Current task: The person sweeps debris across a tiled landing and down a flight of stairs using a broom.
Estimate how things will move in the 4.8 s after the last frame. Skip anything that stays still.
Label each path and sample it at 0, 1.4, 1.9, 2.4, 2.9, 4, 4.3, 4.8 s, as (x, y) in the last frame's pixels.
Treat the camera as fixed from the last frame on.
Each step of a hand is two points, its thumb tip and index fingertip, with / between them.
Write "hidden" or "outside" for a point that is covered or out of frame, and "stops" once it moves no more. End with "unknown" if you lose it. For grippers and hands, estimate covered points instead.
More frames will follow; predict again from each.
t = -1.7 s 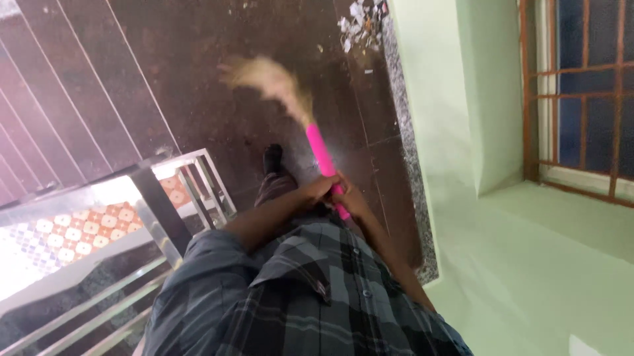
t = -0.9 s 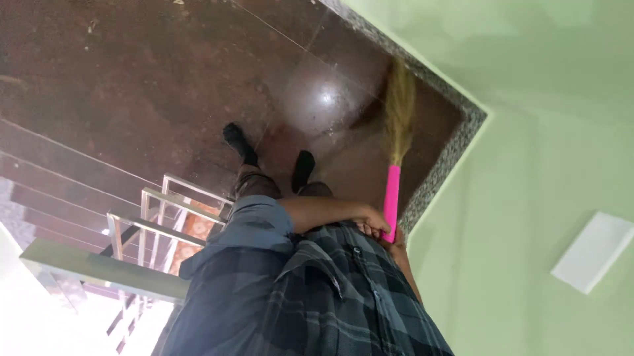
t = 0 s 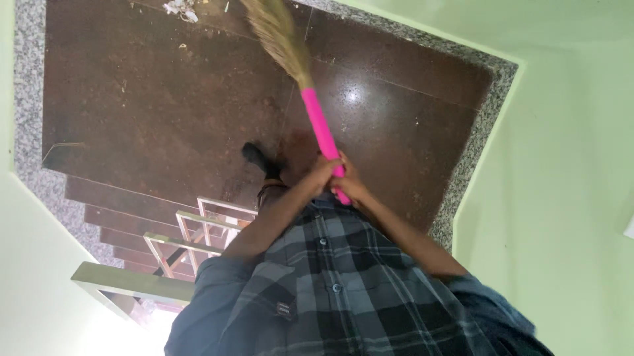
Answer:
grass broom with pink handle: (307, 88) (249, 193) (252, 123) (270, 162) (281, 101) (312, 103) (364, 163) (334, 125)
left hand: (341, 161)/(340, 157) (302, 210)/(310, 210) (303, 151)/(311, 153) (332, 185)/(346, 191) (332, 149)/(341, 156) (318, 178)/(320, 187) (329, 208)/(323, 217) (310, 183)/(304, 188)
right hand: (332, 184)/(336, 151) (303, 231)/(295, 206) (299, 177)/(291, 151) (328, 209)/(320, 181) (327, 177)/(327, 141) (299, 192)/(316, 168) (305, 204)/(317, 196) (291, 187)/(312, 172)

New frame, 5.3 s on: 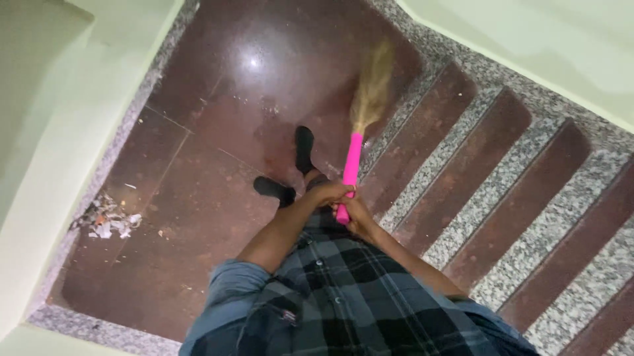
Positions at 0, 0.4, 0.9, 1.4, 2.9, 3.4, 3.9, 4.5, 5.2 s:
grass broom with pink handle: (357, 133) (313, 89) (300, 44) (240, 77) (244, 106) (205, 188) (203, 199) (209, 213) (202, 266)
left hand: (354, 186)/(354, 196) (328, 150)/(331, 153) (338, 117)/(335, 114) (299, 110)/(308, 115) (306, 102)/(319, 102) (254, 168)/(266, 160) (237, 185)/(250, 189) (232, 177)/(242, 181) (238, 216)/(240, 206)
right hand: (335, 196)/(335, 190) (316, 160)/(315, 146) (326, 132)/(331, 106) (298, 141)/(293, 120) (313, 125)/(305, 120) (276, 164)/(268, 160) (252, 180)/(250, 179) (242, 200)/(247, 202) (260, 230)/(237, 228)

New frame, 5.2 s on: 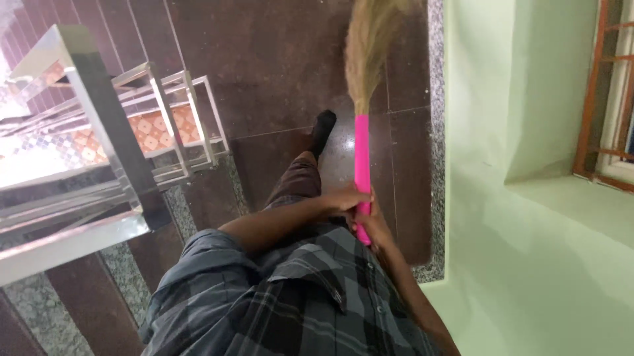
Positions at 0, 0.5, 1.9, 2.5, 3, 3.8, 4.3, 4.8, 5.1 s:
grass broom with pink handle: (362, 114) (300, 127) (297, 46) (249, 81) (280, 49) (345, 109) (310, 190) (353, 153) (326, 193)
left hand: (372, 196)/(374, 201) (349, 164)/(354, 170) (341, 100)/(348, 107) (302, 105)/(310, 108) (342, 108)/(347, 114) (390, 158)/(400, 166) (357, 187)/(370, 187) (392, 183)/(402, 189) (376, 212)/(390, 221)
right hand: (356, 214)/(364, 185) (338, 186)/(337, 170) (334, 125)/(337, 91) (304, 124)/(294, 98) (331, 136)/(331, 93) (387, 191)/(388, 152) (365, 226)/(349, 202) (392, 231)/(390, 194) (381, 244)/(370, 215)

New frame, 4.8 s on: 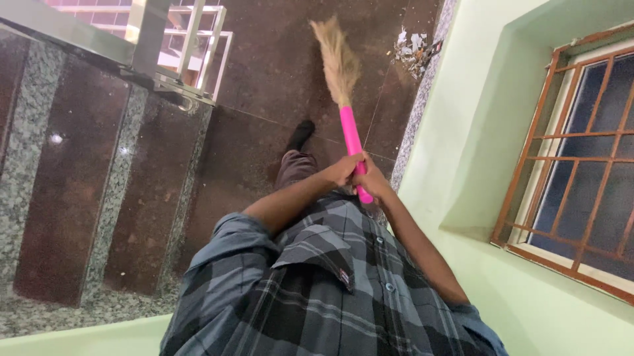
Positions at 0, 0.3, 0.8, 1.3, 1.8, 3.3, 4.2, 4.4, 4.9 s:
grass broom with pink handle: (345, 106) (306, 134) (332, 145) (258, 188) (321, 169) (295, 87) (271, 0) outside (372, 64)
left hand: (362, 155)/(368, 164) (340, 174)/(349, 188) (344, 191)/(344, 203) (297, 222)/(304, 228) (325, 222)/(326, 232) (324, 115)/(334, 125) (303, 53)/(308, 67) (298, 43)/(303, 58) (328, 119)/(320, 127)
right hand: (353, 181)/(362, 152) (335, 199)/(335, 173) (328, 209)/(340, 188) (286, 249)/(284, 226) (306, 235)/(315, 217) (318, 135)/(315, 118) (296, 49)/(300, 35) (288, 47)/(299, 38) (304, 114)/(320, 115)

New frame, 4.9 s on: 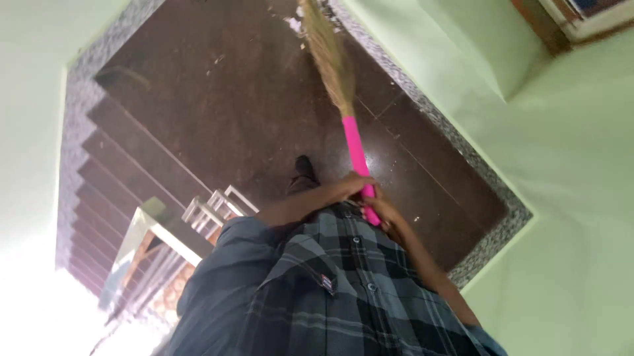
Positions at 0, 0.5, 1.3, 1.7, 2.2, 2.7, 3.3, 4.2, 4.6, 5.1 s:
grass broom with pink handle: (348, 116) (406, 161) (350, 79) (313, 47) outside outside (342, 58) (273, 1) (334, 40) (375, 94)
pile of paper scraps and dust: (299, 25) (299, 25) (299, 25) (299, 25) outside outside outside outside outside outside
left hand: (375, 181)/(378, 191) (394, 208)/(389, 215) (343, 131)/(341, 137) (316, 86)/(315, 96) (299, 51)/(302, 59) (320, 63)/(321, 68) (347, 128)/(346, 138) (295, 64)/(295, 68) (341, 113)/(344, 118) (357, 145)/(355, 154)
right hand: (362, 200)/(365, 183) (368, 203)/(377, 195) (318, 117)/(326, 114) (296, 101)/(301, 98) (281, 58)/(292, 43) (301, 79)/(317, 67) (320, 131)/(342, 116) (281, 83)/(295, 61) (318, 109)/(337, 92) (337, 128)/(346, 126)

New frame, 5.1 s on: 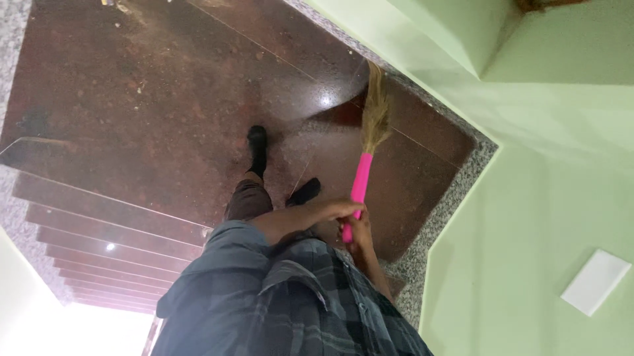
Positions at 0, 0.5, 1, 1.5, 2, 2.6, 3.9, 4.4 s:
grass broom with pink handle: (368, 152) (233, 86) (169, 70) (202, 65) (205, 156) (225, 156) (17, 138) (161, 160)
pile of paper scraps and dust: outside outside (61, 6) (59, 16) outside stops
left hand: (362, 208)/(362, 216) (261, 139)/(269, 148) (239, 142)/(250, 143) (284, 140)/(293, 142) (290, 145)/(301, 141) (281, 138)/(292, 137) (133, 127)/(150, 125) (217, 129)/(230, 123)
right hand: (346, 217)/(351, 205) (251, 162)/(252, 144) (234, 173)/(232, 132) (282, 167)/(275, 125) (312, 171)/(280, 144) (300, 161)/(282, 146) (131, 173)/(97, 137) (228, 155)/(207, 138)

